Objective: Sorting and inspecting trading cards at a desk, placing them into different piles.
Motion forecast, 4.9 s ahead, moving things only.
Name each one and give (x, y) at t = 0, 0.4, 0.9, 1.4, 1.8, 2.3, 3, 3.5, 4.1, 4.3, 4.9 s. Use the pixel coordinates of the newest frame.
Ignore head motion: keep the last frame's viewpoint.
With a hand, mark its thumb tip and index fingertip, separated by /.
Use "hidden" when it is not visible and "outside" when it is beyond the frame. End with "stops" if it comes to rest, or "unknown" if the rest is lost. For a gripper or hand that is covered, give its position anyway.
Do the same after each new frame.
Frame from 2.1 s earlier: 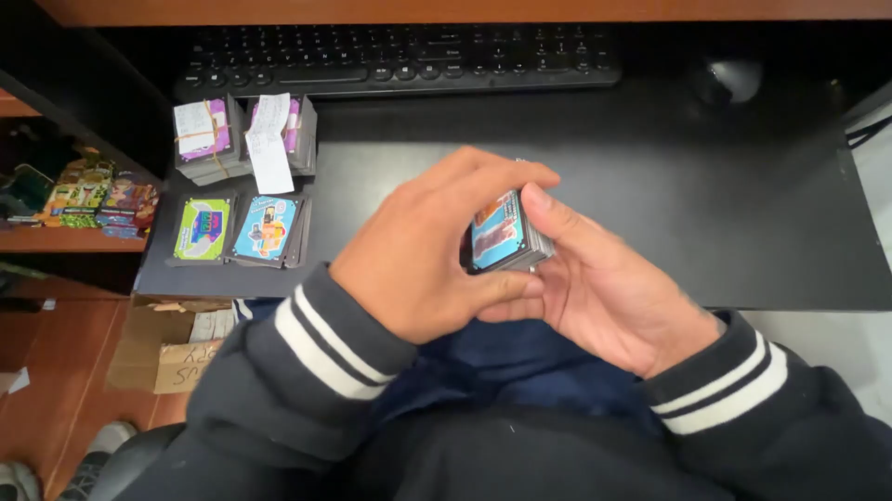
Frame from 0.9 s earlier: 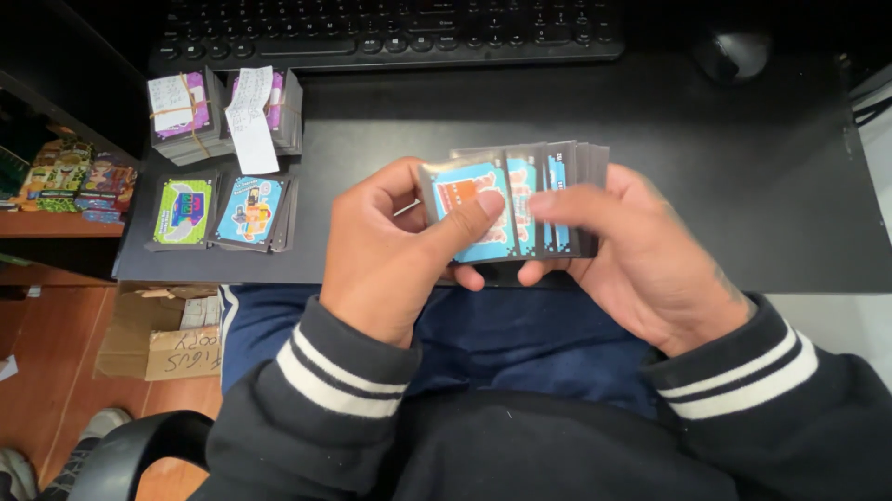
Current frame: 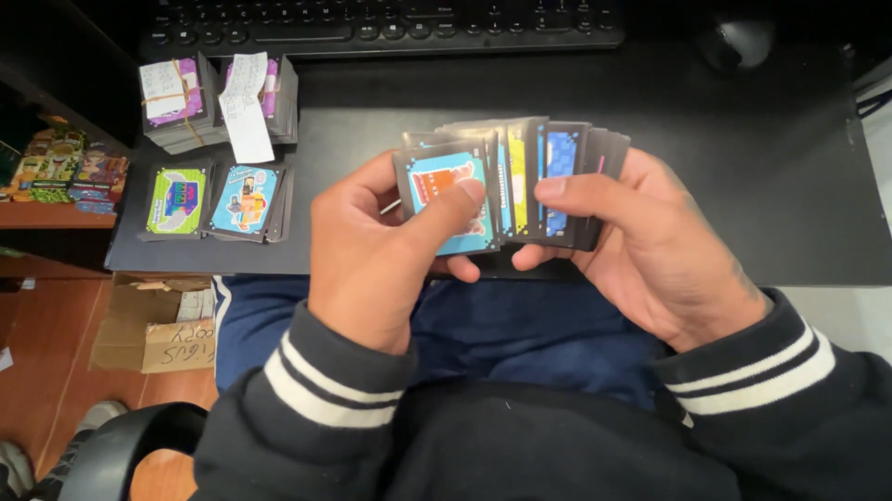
deck of black-bordered trading cards: (516, 188) (514, 191) (516, 192) (515, 187) (513, 183) (513, 185) (510, 175) (510, 170) (523, 158) (524, 150) (569, 187)
left hand: (475, 186)/(471, 180) (473, 191)/(466, 189) (467, 183)/(466, 174) (459, 184)/(456, 178) (446, 181)/(441, 170) (455, 187)/(450, 175) (431, 179)/(423, 163) (424, 174)/(413, 162) (418, 178)/(422, 162) (411, 171)/(417, 157) (438, 220)/(433, 143)
right hand: (534, 186)/(510, 169) (532, 182)/(508, 166) (519, 200)/(516, 162) (525, 189)/(526, 150) (522, 187)/(528, 148) (533, 175)/(517, 137) (527, 188)/(534, 116) (521, 168)/(540, 108) (526, 168)/(543, 96) (538, 157)/(560, 88) (510, 191)/(507, 142)

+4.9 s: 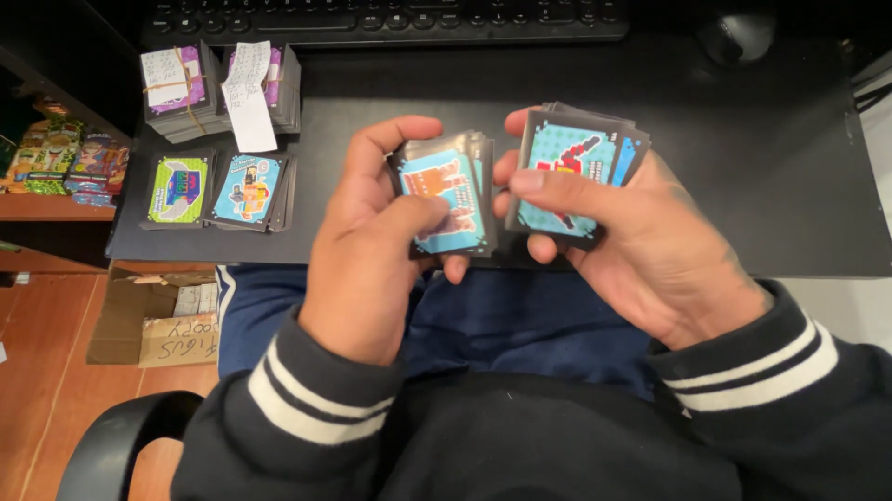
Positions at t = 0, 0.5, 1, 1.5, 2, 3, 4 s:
deck of black-bordered trading cards: (574, 174) (530, 193) (530, 194) (524, 193) (525, 183) (539, 180) (558, 178)
card packet topped by light blue card with orange figure: (446, 198) (413, 207) (387, 196) hidden hidden hidden hidden
card packet topped by teal red-robot card: hidden hidden hidden (447, 200) (430, 191) (423, 179) (430, 185)
left hand: (442, 208)/(437, 131) (403, 199)/(418, 165) (501, 199)/(476, 180) (481, 200)/(473, 181) (464, 189)/(460, 170) (455, 179)/(446, 156) (460, 188)/(453, 165)
right hand: (515, 177)/(511, 130) (527, 190)/(482, 162) (508, 200)/(491, 183) (505, 190)/(491, 170) (535, 174)/(507, 158) (503, 187)/(494, 158) (528, 173)/(507, 128)

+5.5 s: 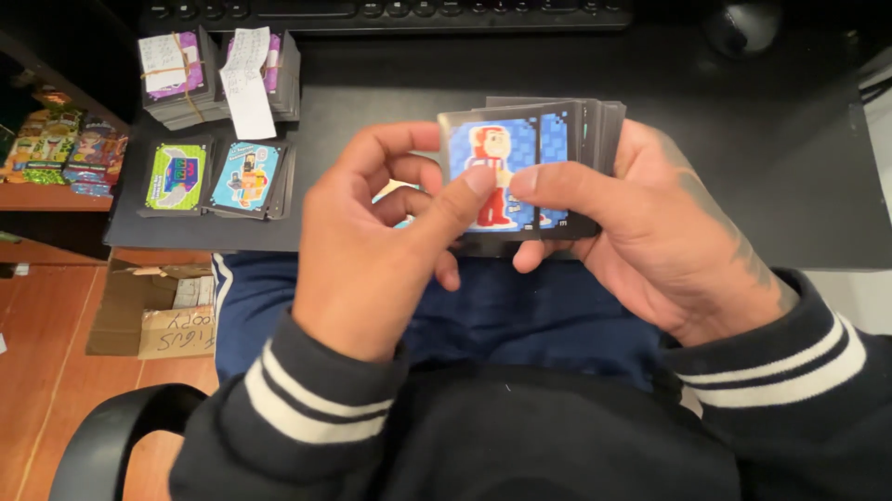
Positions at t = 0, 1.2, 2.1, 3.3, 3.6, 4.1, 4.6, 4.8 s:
deck of black-bordered trading cards: (541, 170) (558, 164) (601, 164) (602, 177) (426, 233) (318, 275) (281, 259) (284, 263)
card packet topped by blue card with red-suited figure: (491, 175) (454, 176) (452, 171) (561, 185) (583, 188) stops
light blue card with cartoon characters: hidden hidden (594, 172) (604, 181) (430, 243) (364, 239) (385, 204) (382, 212)
lime card with white figure: hidden hidden hidden hidden hidden (329, 292) (314, 249) (344, 247)
light blue card with orange figure: hidden hidden hidden hidden hidden hidden (260, 264) (281, 263)
left hand: (484, 173)/(449, 146) (475, 171)/(470, 159) (464, 167)/(463, 148) (482, 183)/(455, 118) (410, 175)/(472, 140) (305, 194)/(414, 226) (303, 230)/(334, 234) (327, 233)/(328, 218)
right hand: (505, 180)/(491, 159) (534, 161)/(517, 150) (551, 170)/(529, 122) (572, 176)/(580, 120) (434, 210)/(423, 223) (373, 219)/(397, 212) (404, 195)/(402, 164) (352, 178)/(361, 187)

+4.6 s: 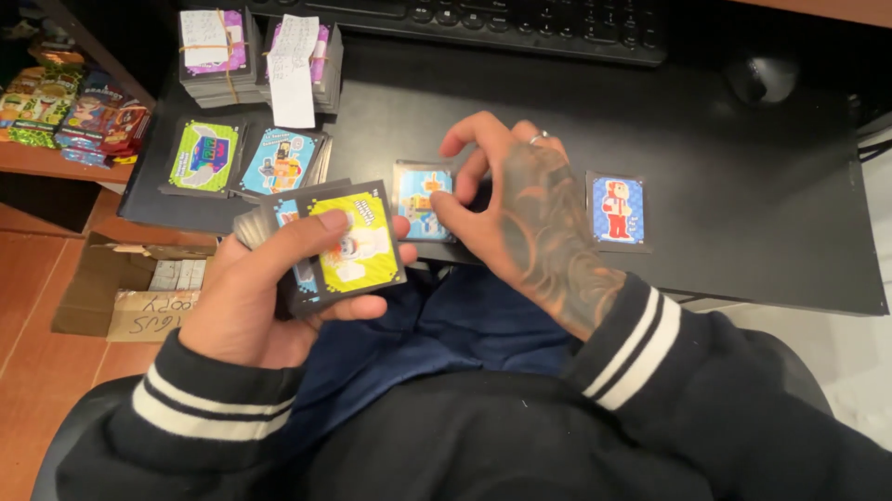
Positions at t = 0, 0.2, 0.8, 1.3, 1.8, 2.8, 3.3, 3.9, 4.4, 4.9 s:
deck of black-bordered trading cards: (321, 248) (322, 251) (316, 242) (307, 242) (312, 245) (313, 241) (300, 243) (292, 239) (320, 252) (317, 248)
lime card with white figure: (354, 241) (383, 242) (429, 195) hidden hidden hidden hidden hidden hidden hidden
light blue card with orange figure: (300, 250) (319, 251) (357, 231) (429, 197) hidden hidden hidden hidden hidden hidden
light blue card with cartoon characters: hidden hidden (297, 250) (337, 233) (434, 175) hidden hidden hidden hidden hidden
orange card with blue figures: hidden hidden hidden hidden hidden (319, 238) (353, 236) (433, 191) stops
yellow card with pink figures: hidden hidden hidden hidden hidden hidden (297, 243) (328, 232) (363, 249) (359, 246)
left hand: (349, 220)/(373, 228) (372, 226)/(368, 211) (358, 221)/(352, 208) (338, 214)/(361, 203) (342, 225)/(369, 213) (376, 232)/(376, 203) (360, 224)/(363, 206) (338, 217)/(346, 212) (374, 236)/(388, 215) (368, 233)/(379, 208)
right hand: (444, 197)/(448, 167) (409, 174)/(411, 184) (416, 168)/(438, 166) (441, 181)/(451, 159) (448, 150)/(455, 134) (394, 192)/(416, 199) (370, 197)/(386, 197) (433, 168)/(451, 163) (404, 178)/(410, 196) (428, 160)/(435, 187)

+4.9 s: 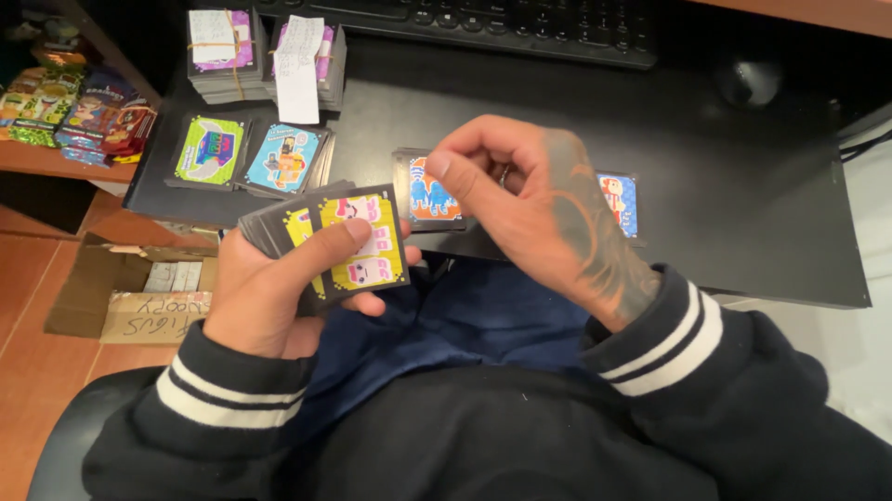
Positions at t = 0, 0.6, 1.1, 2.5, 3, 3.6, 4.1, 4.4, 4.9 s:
deck of black-bordered trading cards: (321, 242) (328, 243) (332, 240) (343, 220) (334, 225) (350, 231) (410, 233) (456, 219) (461, 223)
yellow card with pink figures: (361, 241) (370, 240) (511, 194) hidden hidden hidden hidden hidden hidden
yellow card with purple figure: (307, 245) (313, 244) (356, 236) hidden (523, 207) stops
pink card with blue and white figures: hidden hidden hidden (384, 215) (475, 153) (451, 165) (429, 177) stops
blue card with brown hatted figure: hidden hidden hidden (326, 218) (351, 218) (430, 203) (693, 156) (615, 207) (622, 212)
green card with soccer-ball figure: hidden hidden hidden hidden hidden (379, 223) (448, 226) (508, 214) (582, 180)
yellow card with red figure: hidden hidden hidden hidden hidden (334, 221) (388, 231) (437, 217) (479, 218)
left hand: (370, 227)/(380, 205) (381, 224)/(394, 207) (365, 224)/(393, 206) (388, 203)/(401, 184) (357, 201)/(395, 183) (408, 203)/(412, 194) (452, 217)/(459, 195) (512, 207)/(506, 203) (504, 206)/(518, 189)
right hand: (430, 157)/(435, 184) (416, 195)/(418, 188) (525, 181)/(532, 148) (451, 182)/(454, 158) (492, 122)/(498, 91) (433, 180)/(452, 180) (716, 139)/(724, 120) (619, 190)/(647, 161) (589, 162)/(607, 139)

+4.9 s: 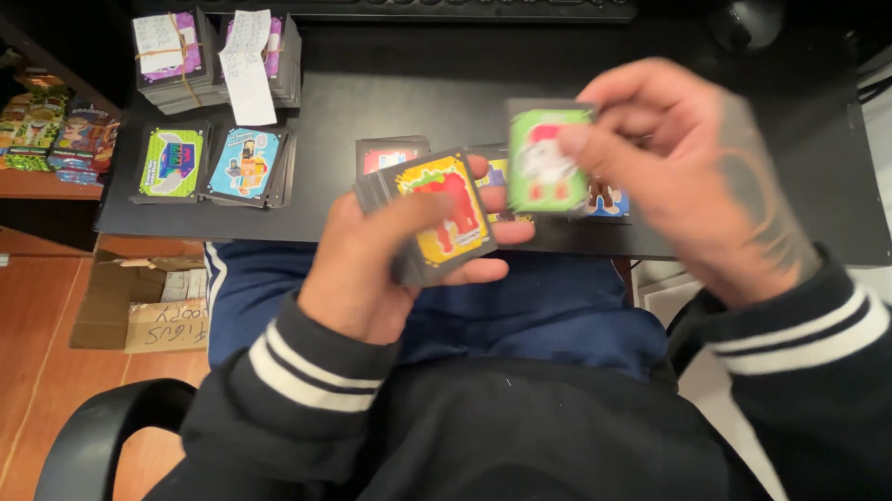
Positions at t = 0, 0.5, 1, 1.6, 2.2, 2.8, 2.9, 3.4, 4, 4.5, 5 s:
deck of black-bordered trading cards: (425, 217) (386, 210) (406, 220) (419, 220) (430, 221) (413, 217) (415, 215) (427, 223) (430, 222) (362, 204) (383, 222)
green card with soccer-ball figure: (549, 159) (499, 190) (499, 190) (499, 190) (499, 190) (499, 190) hidden hidden hidden hidden hidden
yellow card with red figure: (443, 210) (431, 199) (600, 180) hidden hidden hidden hidden hidden hidden hidden hidden
pink card with grey figure: hidden (372, 213) (431, 210) (594, 175) hidden hidden hidden hidden hidden hidden hidden
purple card with winged figure: hidden hidden (381, 220) (438, 213) (595, 170) (593, 189) (593, 189) (593, 189) hidden hidden hidden
blue card with orange and black figure: hidden hidden hidden hidden (456, 214) (541, 141) (508, 170) (492, 177) (492, 177) hidden hidden
pink card with tiger figure: hidden hidden hidden hidden hidden (431, 213) (438, 212) (476, 215) (593, 188) (593, 194) (594, 201)
teal card with red robot: hidden hidden hidden hidden hidden hidden hidden (410, 228) (481, 216) (490, 187) (487, 189)
blue card with red-suited figure: hidden hidden hidden hidden hidden hidden hidden hidden (419, 218) (387, 196) (581, 122)
left hand: (463, 196)/(487, 174) (437, 192)/(433, 176) (439, 199)/(453, 181) (452, 206)/(476, 189) (469, 203)/(488, 187) (445, 203)/(478, 180) (449, 200)/(469, 184) (484, 207)/(478, 190) (489, 210)/(477, 185) (396, 187)/(417, 169) (403, 205)/(437, 176)
right hand: (561, 136)/(580, 110) (491, 163)/(509, 147) (607, 167)/(617, 135) (615, 156)/(620, 122) (605, 143)/(623, 112) (553, 114)/(568, 91) (515, 154)/(533, 128) (538, 152)/(516, 150) (580, 153)/(586, 138) (498, 167)/(503, 141) (606, 102)/(603, 63)

